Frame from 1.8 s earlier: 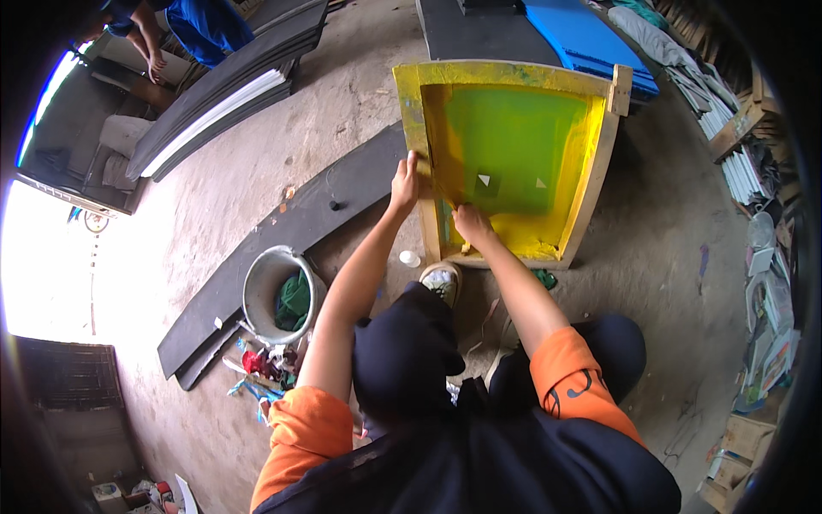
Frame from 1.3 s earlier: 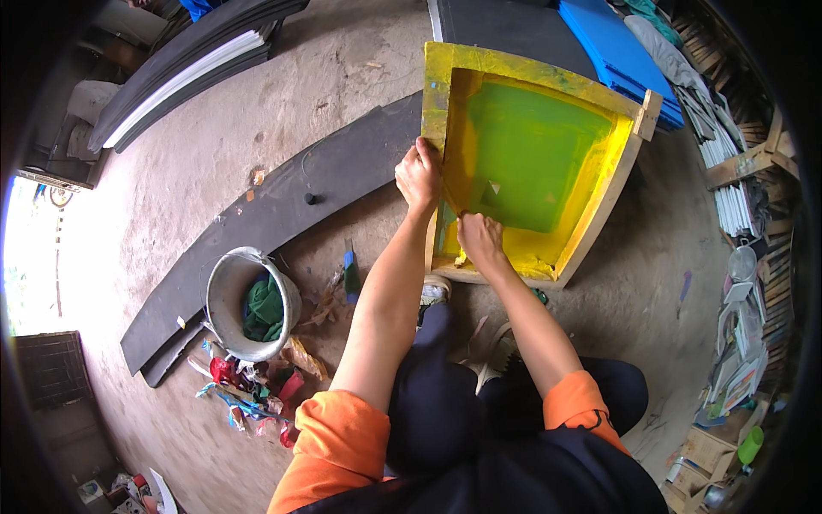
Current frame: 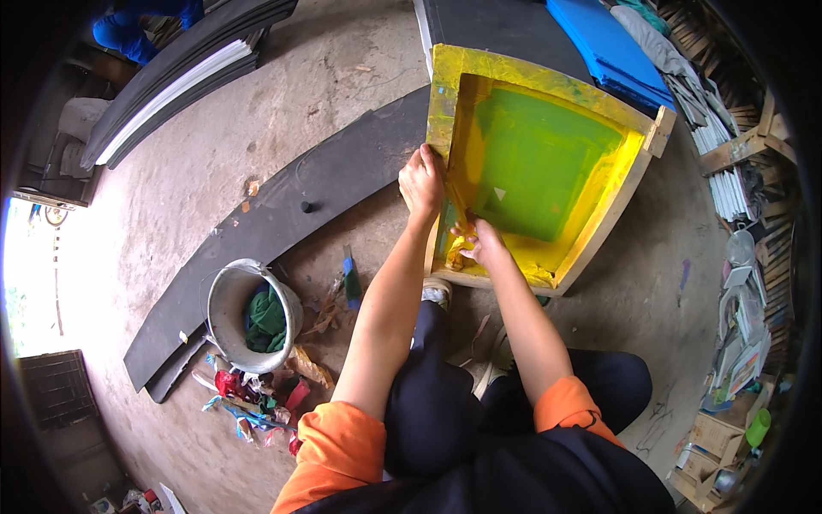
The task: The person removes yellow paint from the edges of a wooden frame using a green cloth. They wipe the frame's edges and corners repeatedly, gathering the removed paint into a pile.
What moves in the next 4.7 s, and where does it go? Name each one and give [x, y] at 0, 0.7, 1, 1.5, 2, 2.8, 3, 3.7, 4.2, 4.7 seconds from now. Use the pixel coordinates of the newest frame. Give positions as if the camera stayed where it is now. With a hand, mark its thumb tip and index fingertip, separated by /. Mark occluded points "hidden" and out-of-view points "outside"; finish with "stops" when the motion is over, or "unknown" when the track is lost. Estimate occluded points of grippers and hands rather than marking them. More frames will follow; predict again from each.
wide crumpled strip of yellow painted tape: [457, 238] [456, 238] [454, 228] [454, 221] [462, 218] [455, 224] [463, 220] [456, 218] [466, 217] [455, 217]
left hand: [422, 145]/[431, 162] [419, 146]/[427, 162] [420, 131]/[422, 145] [433, 106]/[430, 125] stops
right hand: [467, 209]/[462, 214] [474, 200]/[466, 209] [467, 197]/[464, 198] [469, 201]/[466, 209] [481, 219]/[479, 217] [466, 191]/[466, 190] [468, 181]/[468, 181] [469, 187]/[473, 192] [478, 167]/[479, 169] [474, 161]/[474, 173]

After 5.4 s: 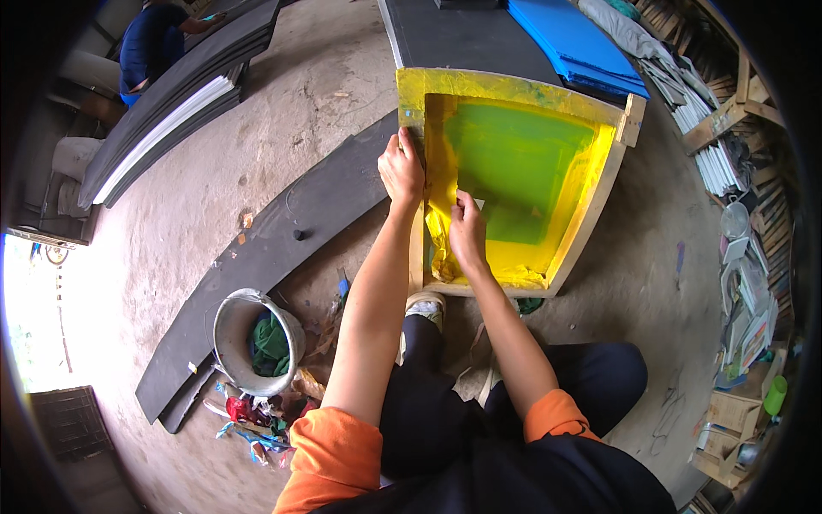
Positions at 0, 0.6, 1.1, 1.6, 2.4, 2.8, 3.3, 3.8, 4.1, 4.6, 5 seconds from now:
wooden screen-printing frame with green mesh: [509, 179] [506, 179] [507, 178] [497, 176] [503, 177] [498, 177] [500, 177] [485, 170] [496, 172] [489, 170] [490, 166]
wide crumpled strip of yellow painted tape: [441, 225] [441, 228] [433, 230] [457, 220] [445, 244] [432, 267] [438, 246] [473, 285] [480, 238] [457, 276] [457, 276]
left hand: [401, 129]/[405, 146] [401, 129]/[406, 145] [398, 130]/[404, 147] [392, 128]/[397, 144] [395, 129]/[403, 140] [392, 131]/[398, 145] [392, 131]/[398, 144] [379, 127]/[387, 140] [381, 130]/[389, 144] stops
right hand: [450, 198]/[455, 195] [460, 182]/[452, 195] [444, 167]/[450, 182] [480, 203]/[484, 217] [454, 219]/[464, 221] [436, 223]/[431, 233] [433, 206]/[432, 212] [482, 260]/[479, 259] [495, 219]/[491, 219] [521, 216]/[538, 214] [430, 207]/[444, 203]

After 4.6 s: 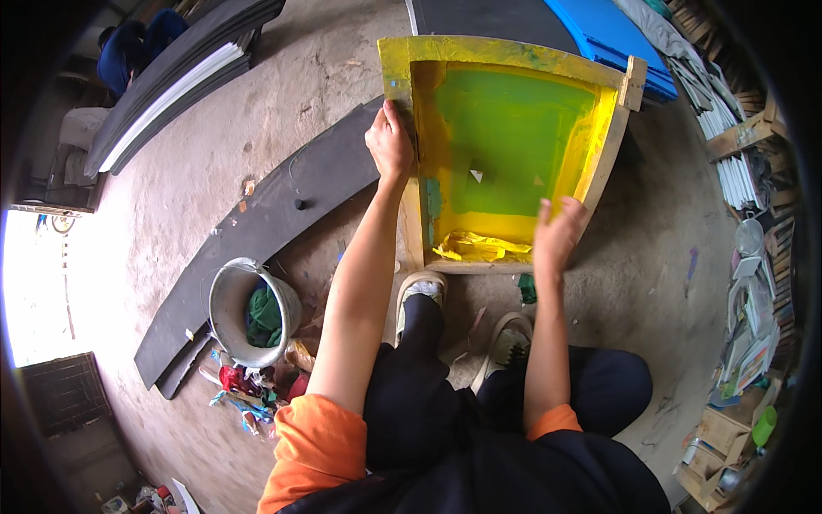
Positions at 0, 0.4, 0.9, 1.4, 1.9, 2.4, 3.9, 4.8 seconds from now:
left hand: [387, 102]/[396, 115] [393, 99]/[402, 117] [394, 98]/[403, 120] [400, 96]/[407, 114] stops
right hand: [535, 202]/[553, 202] [439, 184]/[455, 180] [451, 177]/[456, 180] [453, 182]/[458, 181] [488, 182]/[489, 183] [453, 173]/[457, 166] [448, 174]/[454, 167] [461, 173]/[462, 167]

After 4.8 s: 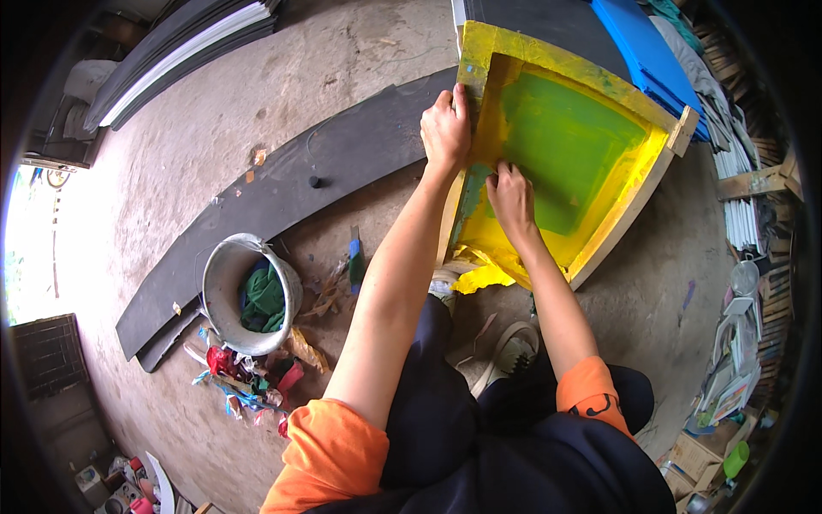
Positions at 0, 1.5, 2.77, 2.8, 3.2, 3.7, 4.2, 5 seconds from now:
narrow strip of yellow painted tape: hidden [497, 186] [496, 201] [496, 201] [487, 193] [490, 203] [483, 197] [491, 205]
right hand: [495, 175]/[497, 170] [497, 198]/[494, 193] [492, 229]/[498, 219] [490, 229]/[496, 218] [486, 215]/[484, 207] [487, 233]/[490, 231] [478, 224]/[481, 216] [494, 234]/[496, 231]

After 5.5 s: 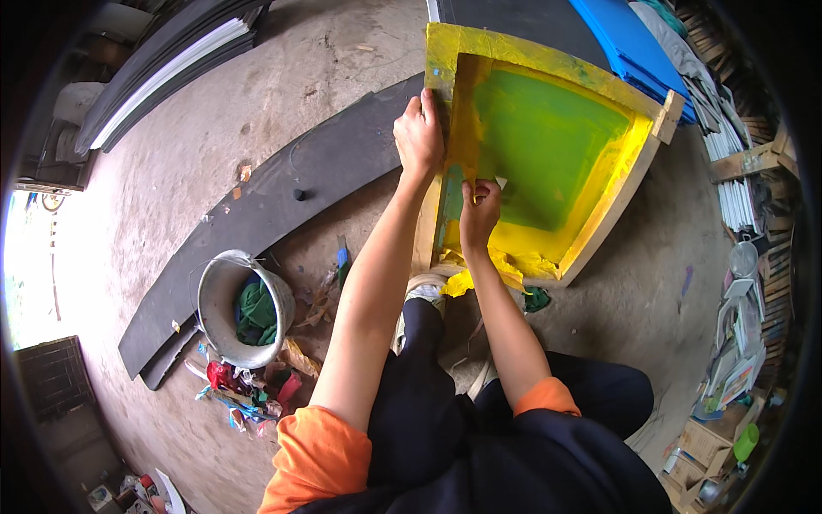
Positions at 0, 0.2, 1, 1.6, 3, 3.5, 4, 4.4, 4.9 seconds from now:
wooden screen-printing frame with green mesh: [536, 153] [536, 155] [556, 183] [554, 169] [556, 169] [559, 169] [553, 167] stops
narrow strip of yellow painted tape: [470, 182] [464, 182] [452, 247] [514, 188] [458, 198] [458, 205] [452, 210] [458, 197] [463, 180]
left hand: [425, 90]/[428, 114] [422, 95]/[426, 117] [426, 124]/[426, 143] [425, 109]/[429, 121] [432, 107]/[431, 128] [430, 107]/[431, 128] [428, 107]/[430, 127] [432, 107]/[432, 130] [424, 105]/[428, 121]
right hand: [463, 183]/[474, 184] [458, 177]/[465, 183] [469, 183]/[460, 194] [515, 185]/[503, 203] [478, 169]/[481, 163] [476, 175]/[478, 174] [477, 156]/[486, 156] [480, 168]/[482, 176] [473, 170]/[477, 166]

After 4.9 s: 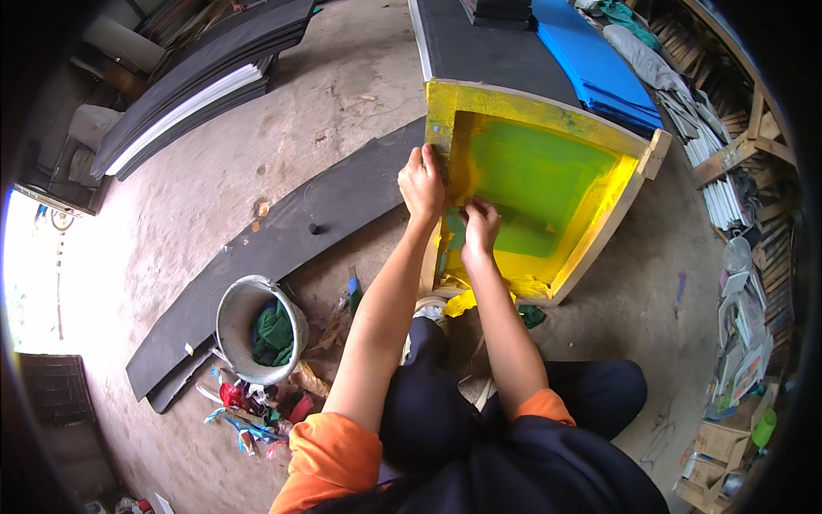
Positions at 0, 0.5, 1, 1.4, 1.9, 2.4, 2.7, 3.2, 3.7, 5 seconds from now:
wooden screen-printing frame with green mesh: [529, 189] [536, 189] [530, 189] [533, 188] [545, 196] [534, 193] [536, 195] [533, 193] [539, 193] [542, 195]
narrow strip of yellow painted tape: [460, 209] [453, 230] [449, 234] [450, 234] [458, 233] [451, 211] [453, 212] [455, 231] [466, 204] [469, 198]
right hand: [468, 200]/[471, 196] [467, 197]/[475, 195] [463, 196]/[470, 192] [462, 196]/[468, 196] [475, 201]/[481, 195] [466, 181]/[469, 187] [467, 190]/[470, 200] [471, 198]/[474, 193] [477, 177]/[476, 178] [476, 182]/[482, 178]

